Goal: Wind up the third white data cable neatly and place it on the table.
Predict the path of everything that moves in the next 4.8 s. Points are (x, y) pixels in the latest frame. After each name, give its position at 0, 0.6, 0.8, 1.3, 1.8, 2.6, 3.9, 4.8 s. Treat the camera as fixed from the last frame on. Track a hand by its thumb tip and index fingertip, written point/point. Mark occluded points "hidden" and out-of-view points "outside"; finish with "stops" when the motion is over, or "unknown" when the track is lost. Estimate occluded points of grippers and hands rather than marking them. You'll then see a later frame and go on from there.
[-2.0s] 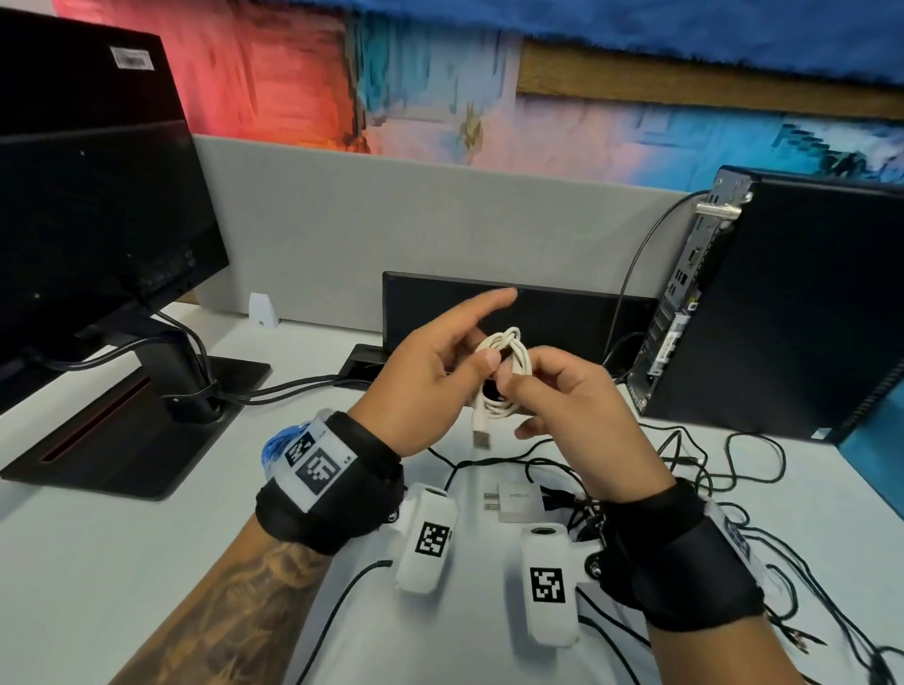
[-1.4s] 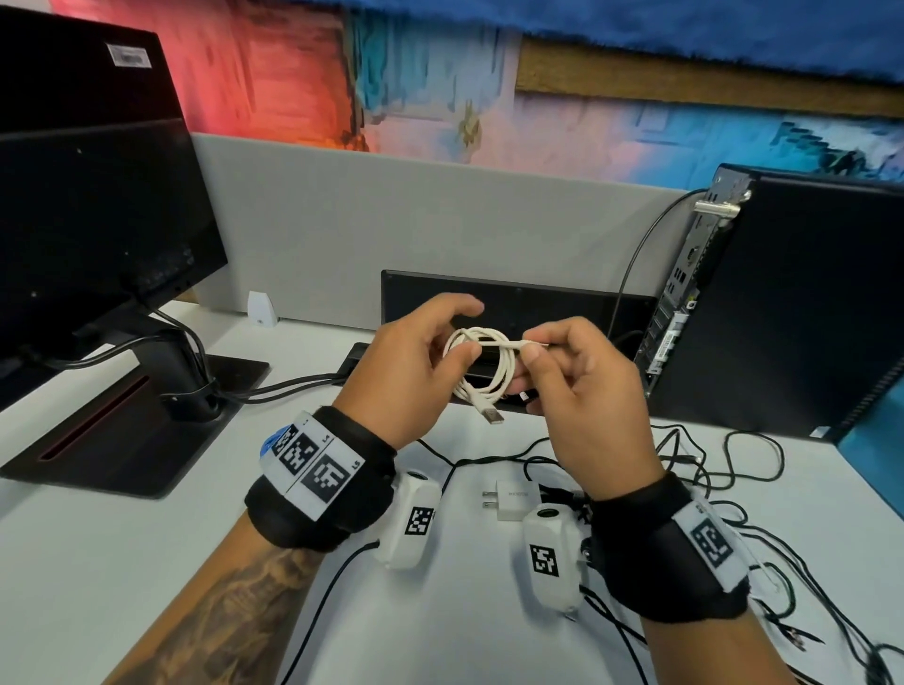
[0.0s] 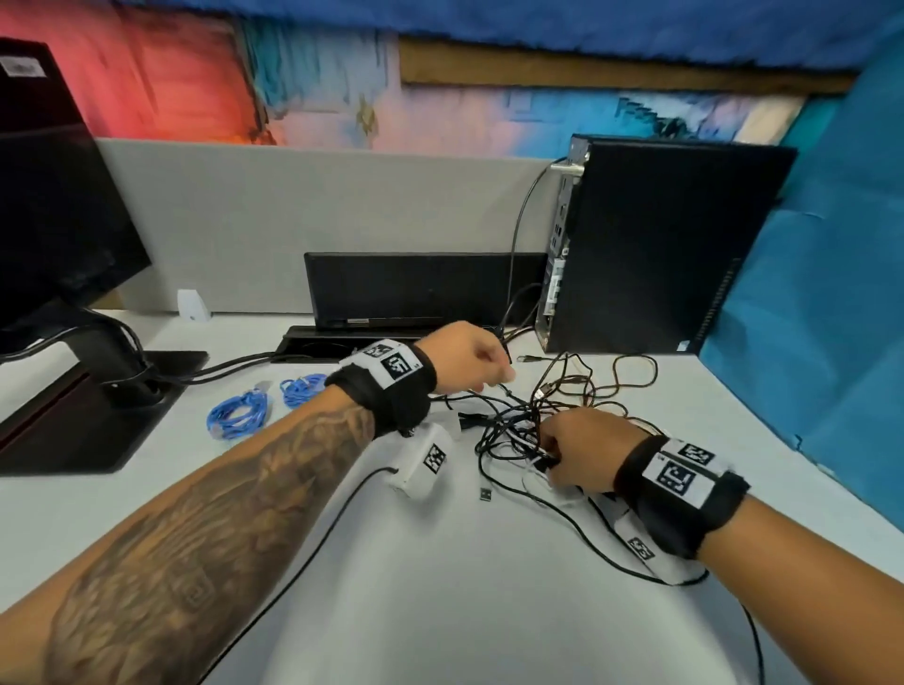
white USB data cable: hidden (571, 390) (580, 365) (559, 312) (537, 298) (631, 212) (526, 281) (454, 257)
tangled bunch of black cables: (544, 431) (580, 462) (586, 447) (589, 450) (590, 450) (617, 459) (590, 439) (558, 448)
left hand: (508, 372)/(505, 376) (555, 398)/(553, 402) (564, 377)/(556, 388) (519, 305)/(531, 315) (443, 243)/(459, 251) (598, 352)/(593, 340) (567, 297)/(559, 305) (477, 197)/(504, 216)
right hand: (566, 474)/(555, 461) (567, 379)/(551, 380) (582, 347)/(563, 341) (602, 333)/(589, 310) (628, 340)/(627, 351) (711, 80)/(691, 98) (590, 249)/(597, 280) (575, 428)/(562, 398)

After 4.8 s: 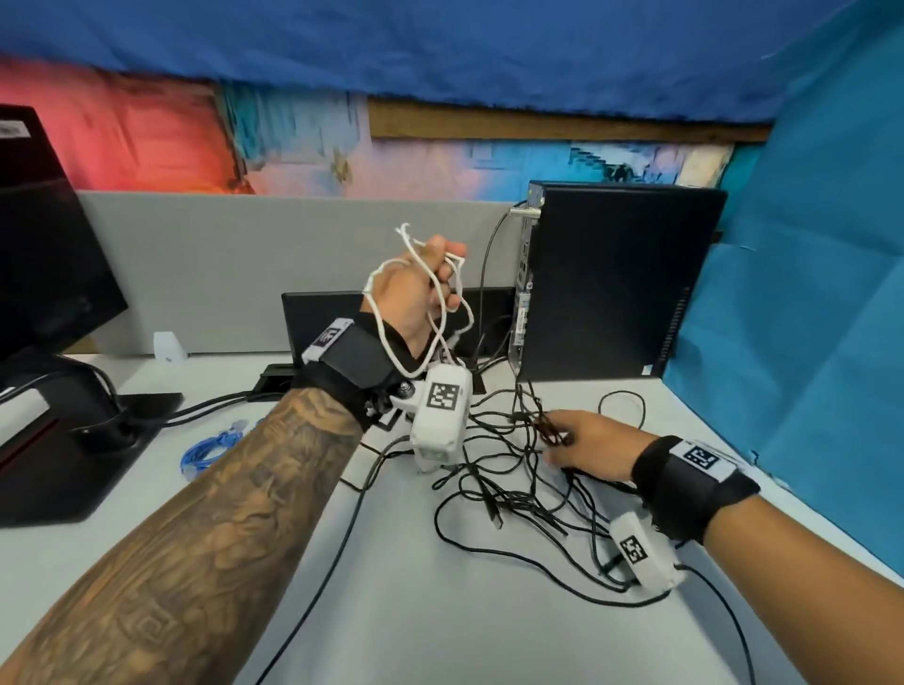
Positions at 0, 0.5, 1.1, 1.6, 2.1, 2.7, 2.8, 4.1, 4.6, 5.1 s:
white USB data cable: (420, 297) (402, 279) (342, 253) (341, 257) (320, 243) (374, 336) (407, 332) (397, 501) (383, 469) (401, 474)
left hand: (439, 242)/(463, 258) (439, 214)/(468, 225) (371, 184)/(396, 195) (374, 186)/(400, 199) (354, 162)/(376, 177) (432, 282)/(455, 283) (435, 344)/(440, 312) (417, 357)/(413, 394) (336, 306)/(354, 295) (367, 342)/(387, 358)
right hand: (544, 453)/(531, 424) (467, 359)/(470, 357) (532, 339)/(526, 366) (482, 380)/(477, 382) (530, 380)/(539, 396) (452, 368)/(451, 384) (478, 353)/(484, 374) (464, 355)/(450, 349) (369, 376)/(365, 393) (401, 316)/(393, 330)

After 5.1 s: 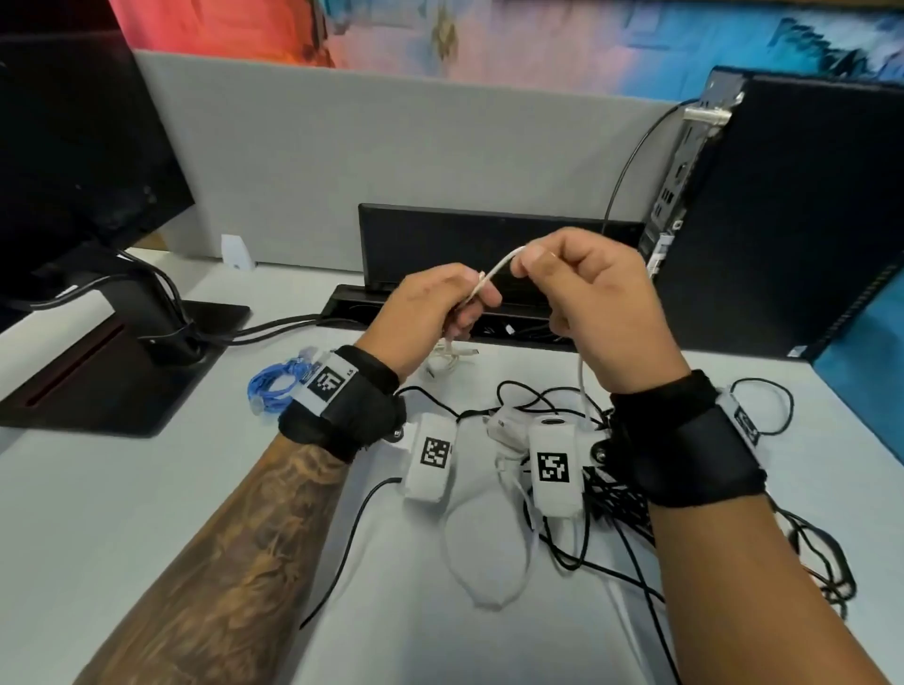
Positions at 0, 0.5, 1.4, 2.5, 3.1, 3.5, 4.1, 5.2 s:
white USB data cable: (501, 459) (482, 452) (548, 289) (514, 297) (421, 242) (510, 313) (439, 244) (441, 379)
left hand: (470, 282)/(493, 306) (439, 232)/(462, 223) (514, 276)/(535, 305) (501, 270)/(517, 290) (389, 206)/(411, 197) (506, 282)/(524, 325) (421, 212)/(446, 205) (430, 336)/(433, 368)
right hand: (529, 254)/(519, 275) (463, 323)/(479, 360) (552, 270)/(547, 290) (543, 269)/(521, 292) (495, 306)/(504, 328) (546, 274)/(530, 285) (482, 336)/(482, 366) (450, 391)/(452, 388)

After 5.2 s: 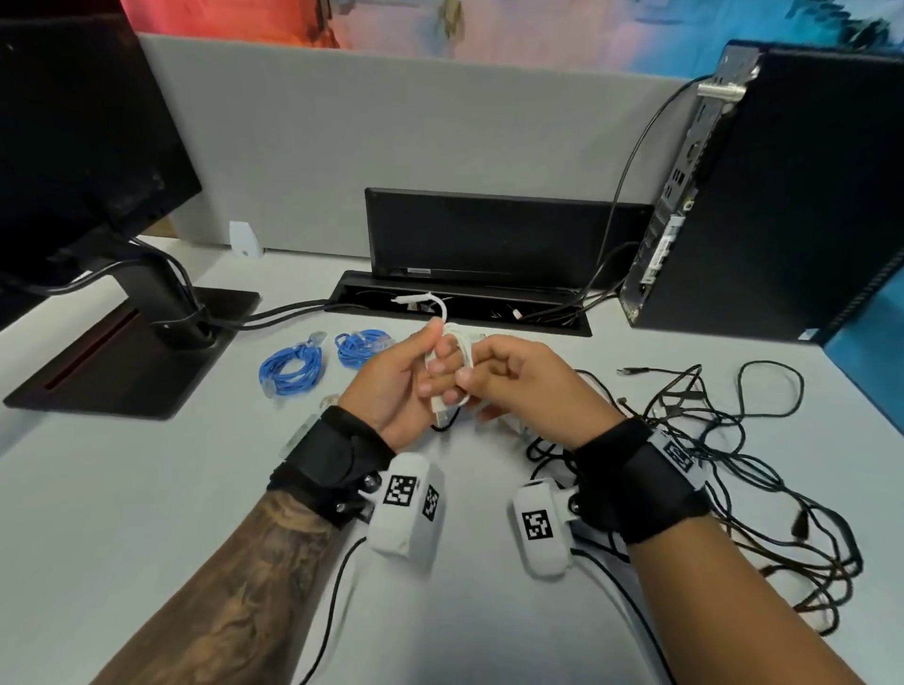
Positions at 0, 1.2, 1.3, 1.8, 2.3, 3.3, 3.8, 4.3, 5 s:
white USB data cable: (451, 362) (477, 399) (472, 398) (480, 392) (485, 386) (484, 391) (494, 380) (485, 382) (494, 383)
left hand: (439, 318)/(443, 350) (469, 373)/(475, 372) (461, 383)/(472, 371) (470, 375)/(474, 367) (472, 370)/(460, 363) (470, 358)/(473, 363) (478, 362)/(479, 357) (466, 352)/(467, 350) (478, 355)/(479, 354)
right hand: (460, 373)/(461, 370) (488, 393)/(492, 376) (491, 394)/(493, 377) (490, 384)/(490, 357) (480, 375)/(485, 352) (492, 378)/(490, 361) (497, 356)/(491, 363) (491, 351)/(494, 363) (495, 340)/(496, 373)

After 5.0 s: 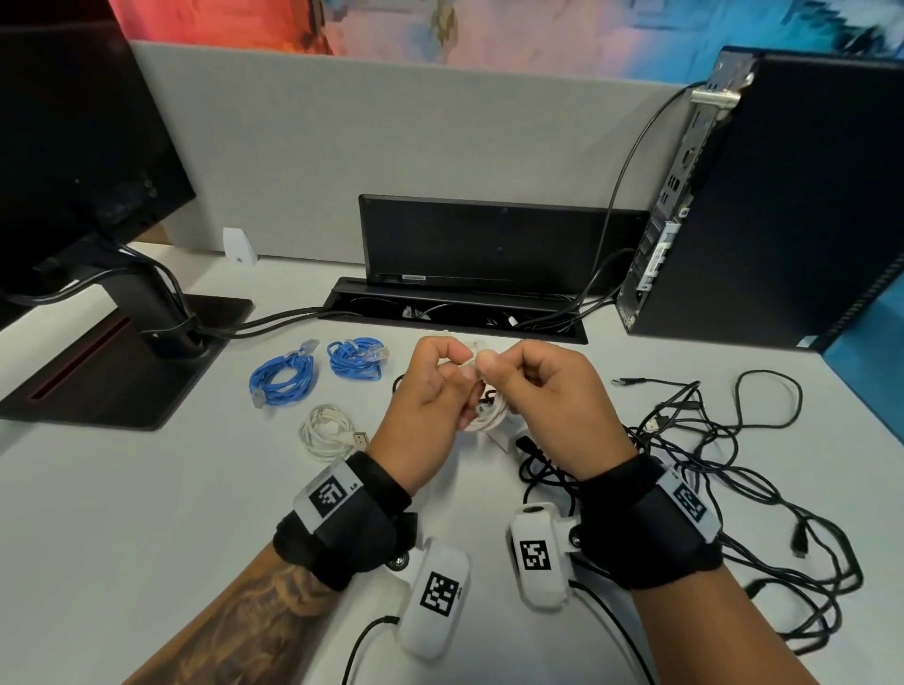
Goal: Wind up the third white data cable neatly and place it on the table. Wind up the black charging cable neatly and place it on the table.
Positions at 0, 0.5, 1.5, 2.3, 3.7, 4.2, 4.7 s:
white USB data cable: (483, 395) (499, 394) (189, 389) (194, 417) stops
black charging cable with white plug adapter: (510, 435) (510, 435) (510, 435) (510, 435) (526, 164) (508, 315) (502, 199)
tangled bunch of black cables: (718, 472) (718, 472) (718, 472) (718, 472) (718, 472) (659, 488) (636, 469)
left hand: (470, 365)/(470, 364) (490, 370)/(499, 377) (186, 368)/(180, 368) (533, 395)/(550, 364) (518, 35)/(509, 73) (625, 264)/(593, 255) (488, 89)/(535, 123)
right hand: (486, 351)/(488, 384) (515, 330)/(514, 345) (560, 333)/(561, 341) (615, 404)/(636, 421) (677, 324)/(655, 325) (654, 240)/(667, 233) (640, 384)/(639, 406)

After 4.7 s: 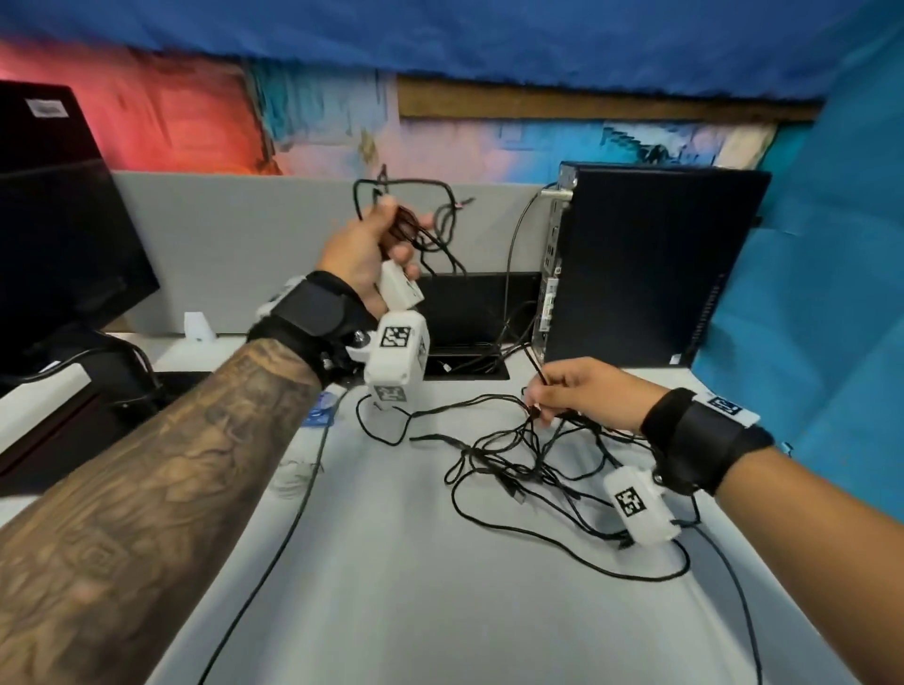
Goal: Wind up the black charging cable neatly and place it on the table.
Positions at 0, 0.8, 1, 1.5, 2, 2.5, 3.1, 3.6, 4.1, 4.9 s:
black charging cable with white plug adapter: (404, 268) (484, 346) (482, 341) (384, 311) (402, 384) (393, 377) (387, 324) (419, 350) (380, 303) (390, 357)
tangled bunch of black cables: (537, 459) (538, 459) (538, 459) (558, 470) (643, 415) stops
left hand: (392, 201)/(421, 221) (533, 342)/(535, 332) (517, 307)/(520, 319) (416, 266)/(421, 288) (454, 375)/(458, 333) (424, 333)/(444, 347) (367, 274)/(381, 272) (429, 315)/(442, 319) (338, 272)/(348, 262) (415, 297)/(399, 326)
right hand: (530, 393)/(532, 409) (525, 251)/(519, 263) (515, 239)/(504, 243) (537, 480)/(524, 457) (539, 260)/(528, 257) (477, 309)/(463, 319) (408, 367)/(397, 384) (470, 275)/(463, 284) (400, 363)/(398, 379) (473, 283)/(457, 314)

